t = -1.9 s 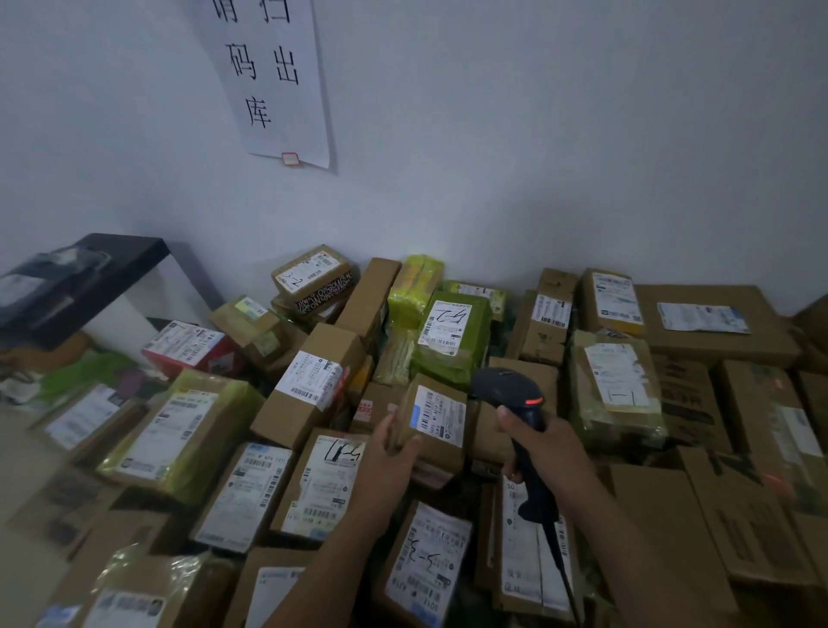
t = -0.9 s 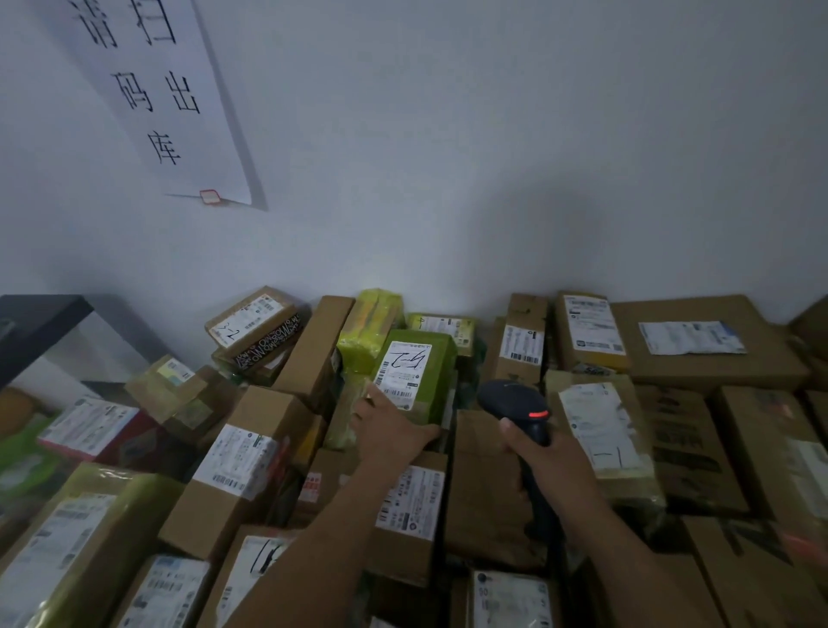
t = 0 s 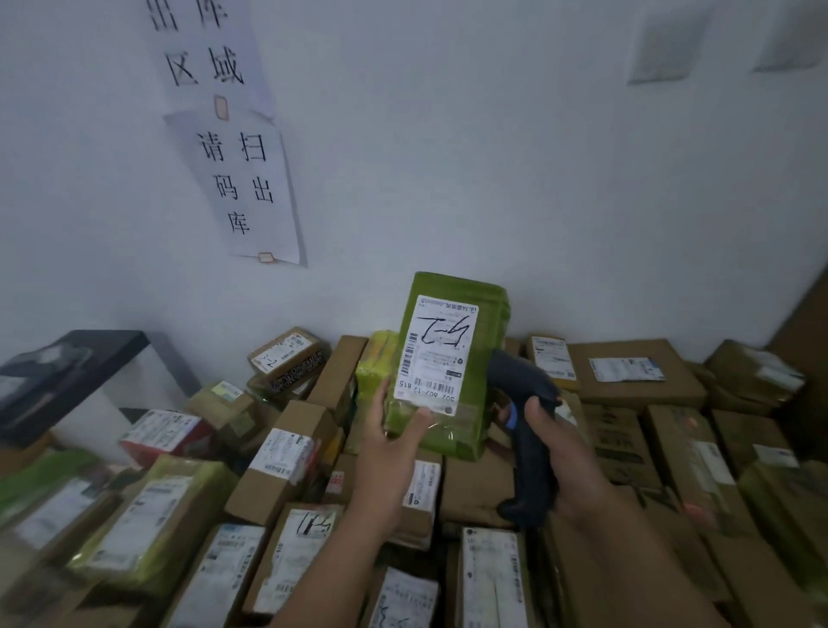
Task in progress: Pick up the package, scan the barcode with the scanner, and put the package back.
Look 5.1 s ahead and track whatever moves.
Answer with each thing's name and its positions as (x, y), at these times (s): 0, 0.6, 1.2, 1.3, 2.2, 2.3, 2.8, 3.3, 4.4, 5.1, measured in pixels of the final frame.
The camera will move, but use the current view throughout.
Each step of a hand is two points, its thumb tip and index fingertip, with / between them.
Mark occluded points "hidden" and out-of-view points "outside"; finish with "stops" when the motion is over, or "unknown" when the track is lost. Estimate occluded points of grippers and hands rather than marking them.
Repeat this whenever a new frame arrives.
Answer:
black barcode scanner: (530, 430) (515, 535) (462, 535) (478, 510) (492, 402) (490, 403) (489, 401) (490, 400) (486, 432) (484, 491)
green wrapped package marked 5-2: (446, 363) (349, 469) (320, 481) (330, 471) (478, 439) stops
clear-taped tan package with black-marked label: hidden hidden hidden hidden (423, 406) (423, 406) (428, 417) (435, 414) (420, 385) (364, 443)
left hand: (433, 408)/(399, 372) (326, 489)/(295, 438) (301, 493)/(271, 448) (306, 478)/(279, 443) (437, 417)/(438, 415) (422, 410)/(414, 400) (431, 423)/(411, 407) (425, 427)/(418, 396) (377, 389)/(380, 363) (343, 451)/(361, 409)
right hand: (520, 400)/(498, 403) (476, 529)/(499, 560) (422, 531)/(448, 565) (439, 493)/(458, 533) (473, 378)/(472, 410) (475, 374)/(471, 407) (477, 374)/(473, 405) (479, 375)/(473, 405) (492, 406)/(459, 412) (452, 483)/(463, 488)

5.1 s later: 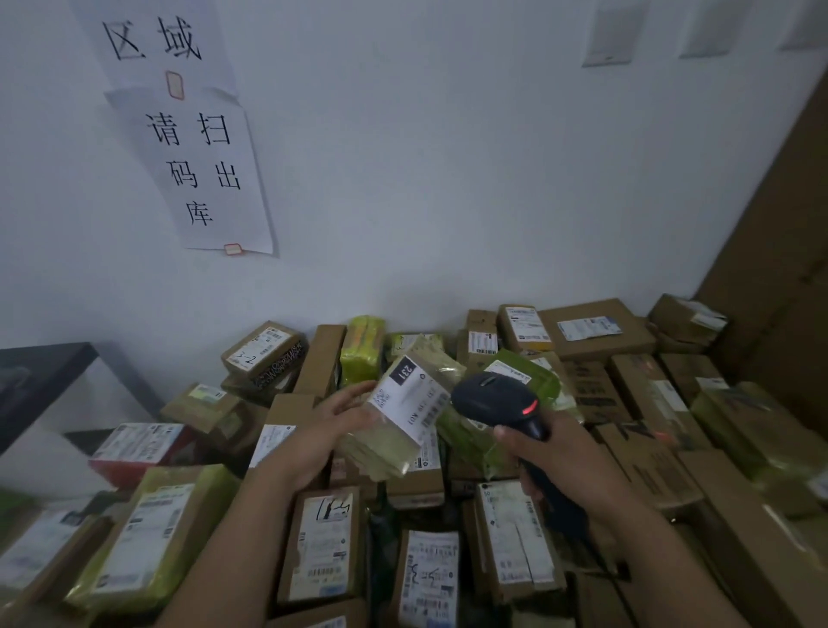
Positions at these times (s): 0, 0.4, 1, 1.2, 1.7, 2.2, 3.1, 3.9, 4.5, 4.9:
black barcode scanner: (521, 434) (506, 454) (508, 418) (511, 362) (514, 360) (524, 361) (494, 361) (497, 345) (497, 343) (505, 342)
green wrapped package marked 5-2: (507, 395) (507, 395) (507, 395) (507, 395) (507, 395) (507, 395) (409, 366) (412, 397) stops
clear-taped tan package with black-marked label: (399, 412) (360, 415) (380, 394) (393, 373) (411, 381) (424, 376) hidden hidden hidden hidden
left hand: (384, 419)/(381, 384) (341, 416)/(344, 389) (376, 401)/(355, 372) (396, 378)/(370, 351) (436, 389)/(397, 376) (454, 361)/(451, 367) (391, 368)/(381, 363) (440, 341)/(434, 321) (442, 367)/(435, 335) (444, 364)/(443, 333)
right hand: (492, 432)/(501, 436) (482, 464)/(491, 459) (485, 424)/(493, 431) (488, 356)/(497, 382) (503, 336)/(499, 363) (514, 340)/(507, 365) (479, 341)/(476, 365) (490, 324)/(484, 338) (495, 322)/(481, 341) (504, 322)/(487, 341)

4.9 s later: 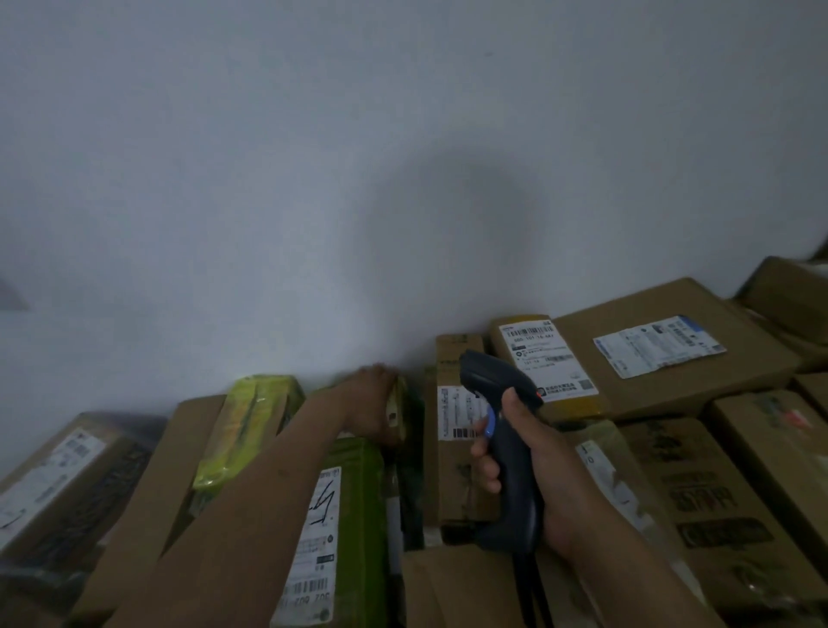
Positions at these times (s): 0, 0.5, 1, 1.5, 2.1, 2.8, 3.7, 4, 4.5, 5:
black barcode scanner: (508, 438) (507, 478) hidden hidden hidden hidden (486, 464) (489, 467) (472, 473) (453, 496)
yellow-taped box marked 4-3: (382, 408) (353, 348) hidden hidden hidden outside (332, 367) (326, 355) (364, 409) (339, 424)
left hand: (401, 449)/(399, 377) (387, 388)/(304, 278) unknown
right hand: (500, 396)/(469, 431) (492, 438)/(466, 434) unknown

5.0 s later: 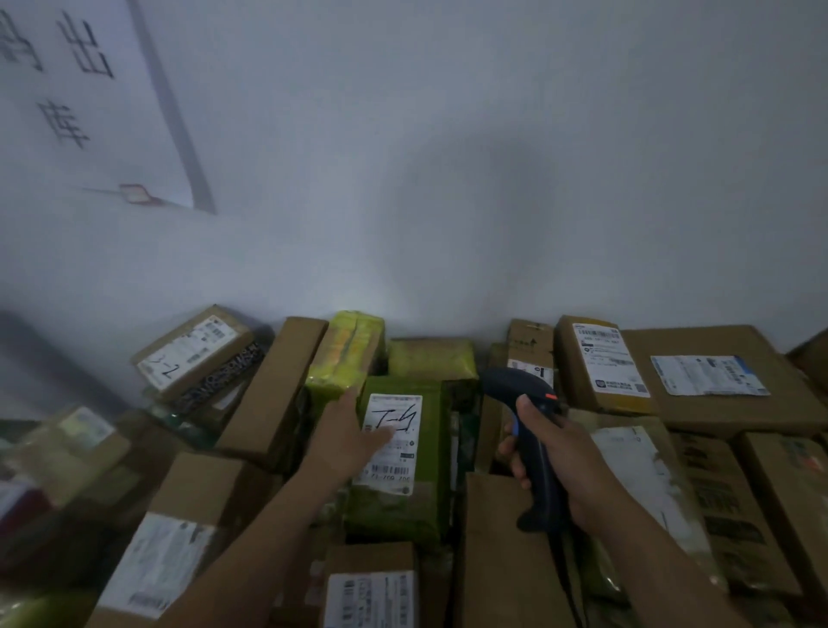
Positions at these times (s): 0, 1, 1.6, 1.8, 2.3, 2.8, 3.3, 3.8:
black barcode scanner: (533, 435) (454, 449) (552, 600) outside outside outside (585, 614) (499, 373)
box in bright yellow plastic: (345, 354) (328, 343) (290, 445) (278, 546) outside hidden (48, 568) (357, 369)
left hand: (391, 426)/(375, 397) (357, 376)/(309, 344) (304, 443)/(266, 401) (303, 509)/(266, 456) (247, 581)/(221, 515) (242, 613)/(178, 522) (274, 443)/(243, 425) (397, 357)/(399, 375)
right hand: (516, 401)/(502, 430) (424, 423)/(425, 442) (512, 554)/(503, 584) outside outside outside (533, 558)/(530, 593) (475, 325)/(468, 375)

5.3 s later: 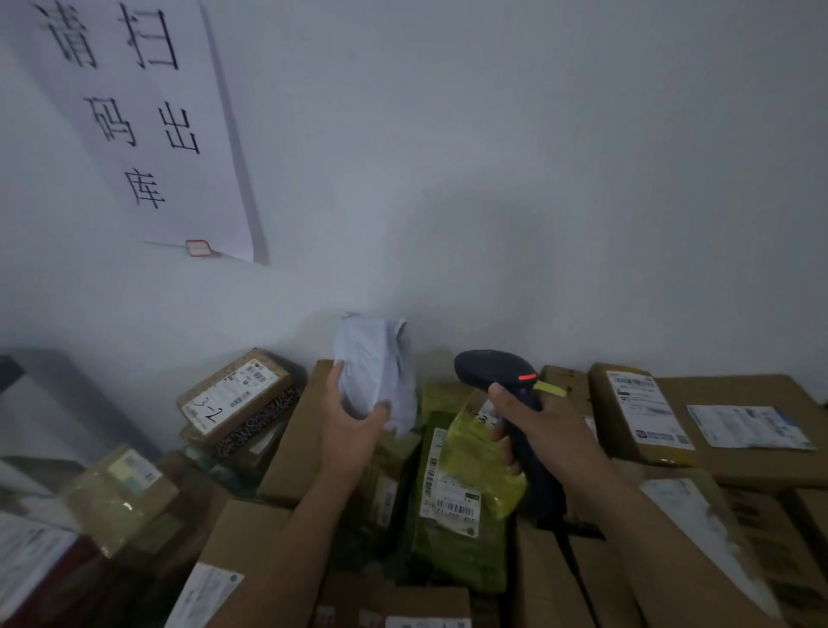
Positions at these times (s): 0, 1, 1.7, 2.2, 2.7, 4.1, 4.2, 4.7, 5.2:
black barcode scanner: (517, 414) (582, 595) outside outside (527, 509) (539, 425) (538, 424) (535, 424) (554, 432)
pale grey mailer bag: (375, 369) (430, 491) (361, 507) (437, 532) (425, 477) (410, 399) (412, 404) (406, 416) (394, 426)
left hand: (384, 399)/(343, 359) (419, 552)/(400, 494) (369, 558)/(338, 517) (423, 561)/(405, 534) (430, 488)/(458, 470) (409, 429)/(412, 372) (415, 435)/(410, 374) (402, 414)/(401, 398) (494, 397)/(478, 412)
right hand: (489, 385)/(491, 414) (547, 582)/(523, 558) outside (544, 595)/(514, 586) (501, 468)/(479, 480) (524, 397)/(512, 425) (524, 397)/(511, 422) (521, 396)/(507, 425) (556, 395)/(521, 425)

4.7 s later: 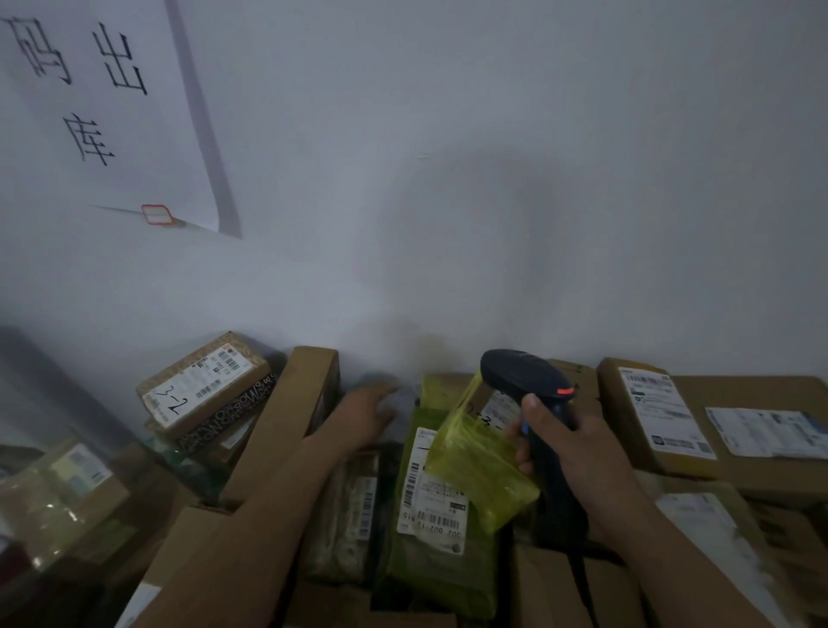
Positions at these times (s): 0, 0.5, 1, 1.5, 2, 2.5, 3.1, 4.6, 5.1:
black barcode scanner: (543, 430) (565, 440) (573, 432) (524, 442) (522, 444) (529, 448) (519, 450) outside outside
box in bright yellow plastic: (484, 449) (501, 451) (393, 361) (356, 382) (388, 396) (385, 373) (377, 399) (372, 392) (372, 392)
pale grey mailer bag: (395, 412) (375, 432) (375, 432) (375, 432) (375, 432) (375, 432) hidden hidden hidden
clear-taped tan package with narrow barcode label: (344, 515) (344, 515) (344, 515) (344, 515) (344, 515) (344, 515) (344, 515) (344, 507) outside
left hand: (392, 408)/(392, 390) (496, 396)/(475, 410) (394, 386)/(367, 369) (359, 471)/(350, 382) (398, 409)/(358, 391) (379, 406)/(358, 323) (366, 427)/(369, 359) (369, 553)/(282, 455) outside/(221, 548)
right hand: (529, 398)/(510, 429) (570, 397)/(526, 429) (570, 397)/(535, 426) (514, 413)/(490, 444) (510, 418)/(490, 449) (522, 421)/(498, 446) (508, 427)/(487, 456) outside outside

